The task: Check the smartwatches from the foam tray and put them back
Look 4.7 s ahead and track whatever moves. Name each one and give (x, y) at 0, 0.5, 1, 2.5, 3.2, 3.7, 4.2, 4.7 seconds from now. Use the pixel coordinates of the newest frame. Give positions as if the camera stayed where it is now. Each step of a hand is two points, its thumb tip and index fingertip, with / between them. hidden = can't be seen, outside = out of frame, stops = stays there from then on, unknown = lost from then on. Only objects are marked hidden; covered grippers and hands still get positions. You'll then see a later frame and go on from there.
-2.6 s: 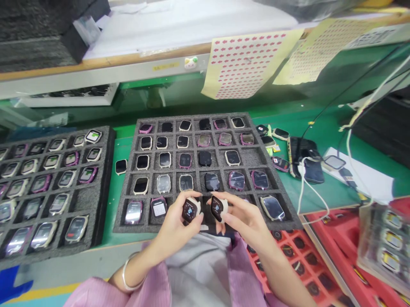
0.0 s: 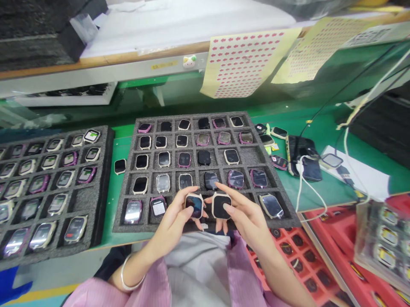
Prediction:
silver smartwatch: (222, 206) (217, 202) hidden (214, 209) (216, 206) (219, 208) (216, 208) (214, 209)
left hand: (193, 204)/(198, 187) (203, 214)/(200, 196) (203, 213)/(199, 192) (200, 213)/(197, 198) (192, 206)/(195, 186) (191, 205)/(196, 187) (201, 215)/(196, 192) (198, 214)/(197, 196)

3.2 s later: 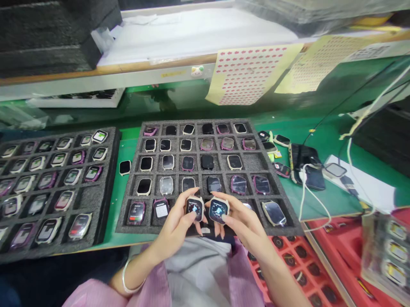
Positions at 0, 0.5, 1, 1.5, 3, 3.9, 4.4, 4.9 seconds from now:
left hand: (195, 209)/(198, 189) (194, 208)/(199, 190) (204, 218)/(199, 195) (201, 217)/(199, 199) (204, 218)/(204, 201) (206, 221)/(207, 202) (215, 218)/(209, 199) (209, 216)/(207, 197)
right hand: (222, 214)/(214, 192) (222, 213)/(217, 187) (221, 214)/(213, 195) (219, 220)/(212, 198) (215, 221)/(209, 199) (217, 220)/(210, 201) unknown

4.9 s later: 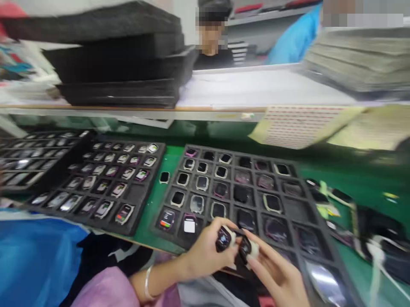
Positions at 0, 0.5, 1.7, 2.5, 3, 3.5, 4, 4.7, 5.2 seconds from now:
silver smartwatch: (225, 239) (225, 247) (222, 249) (217, 243) (217, 244) (216, 253) (211, 253) stops
silver smartwatch: (249, 248) (253, 257) (252, 259) (243, 265) stops
purple smartwatch: (282, 271) (282, 271) (282, 271) (282, 271) (282, 271) (282, 271) (296, 292) outside (309, 296)
silver smartwatch: (325, 285) (325, 285) (325, 285) (325, 285) (325, 285) (325, 285) outside outside outside
left hand: (238, 260)/(238, 237) (229, 245)/(230, 225) (222, 254)/(228, 229) (222, 242)/(224, 227) (223, 245)/(225, 229) (218, 266)/(223, 235) (290, 301)/(282, 285) outside/(329, 304) outside/(323, 293)
right hand: (250, 266)/(243, 240) (260, 257)/(248, 230) (246, 271)/(250, 229) (268, 280)/(263, 272) (268, 296)/(262, 296) (247, 300)/(247, 291) outside/(326, 306) outside/(344, 284) unknown

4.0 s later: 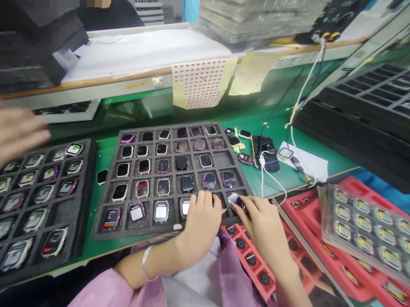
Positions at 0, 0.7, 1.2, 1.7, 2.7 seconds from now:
purple smartwatch: (215, 203) (232, 216) (227, 199) (221, 200) (219, 207)
silver smartwatch: (237, 202) (259, 198) (254, 187) (249, 179) (253, 195)
left hand: (220, 208)/(216, 201) (240, 216)/(234, 197) (246, 211)/(235, 192) (233, 207)/(227, 189) (225, 211)/(224, 197)
right hand: (237, 203)/(239, 198) (249, 195)/(242, 181) unknown

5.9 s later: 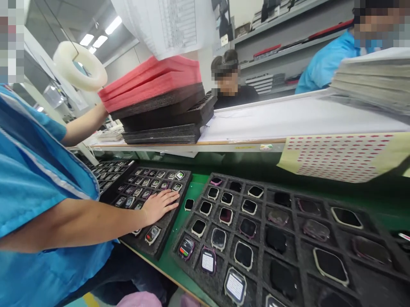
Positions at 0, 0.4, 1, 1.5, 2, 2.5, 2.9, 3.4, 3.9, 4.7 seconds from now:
left hand: (170, 187)/(181, 192) outside outside outside outside outside outside outside outside outside

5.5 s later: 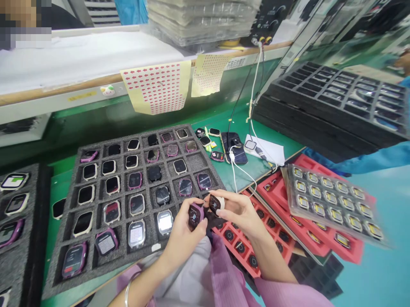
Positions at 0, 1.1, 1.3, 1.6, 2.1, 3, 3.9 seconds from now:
left hand: (205, 218)/(203, 203) (207, 215)/(199, 195) (199, 211)/(196, 191) (197, 210)/(197, 193) (204, 214)/(198, 195) (205, 217)/(201, 201) (204, 220)/(202, 204)
right hand: (217, 212)/(211, 192) (220, 204)/(211, 184) (225, 197)/(215, 178) (226, 197)/(217, 178) (223, 200)/(217, 178) (223, 208)/(214, 189) (218, 212)/(212, 192)

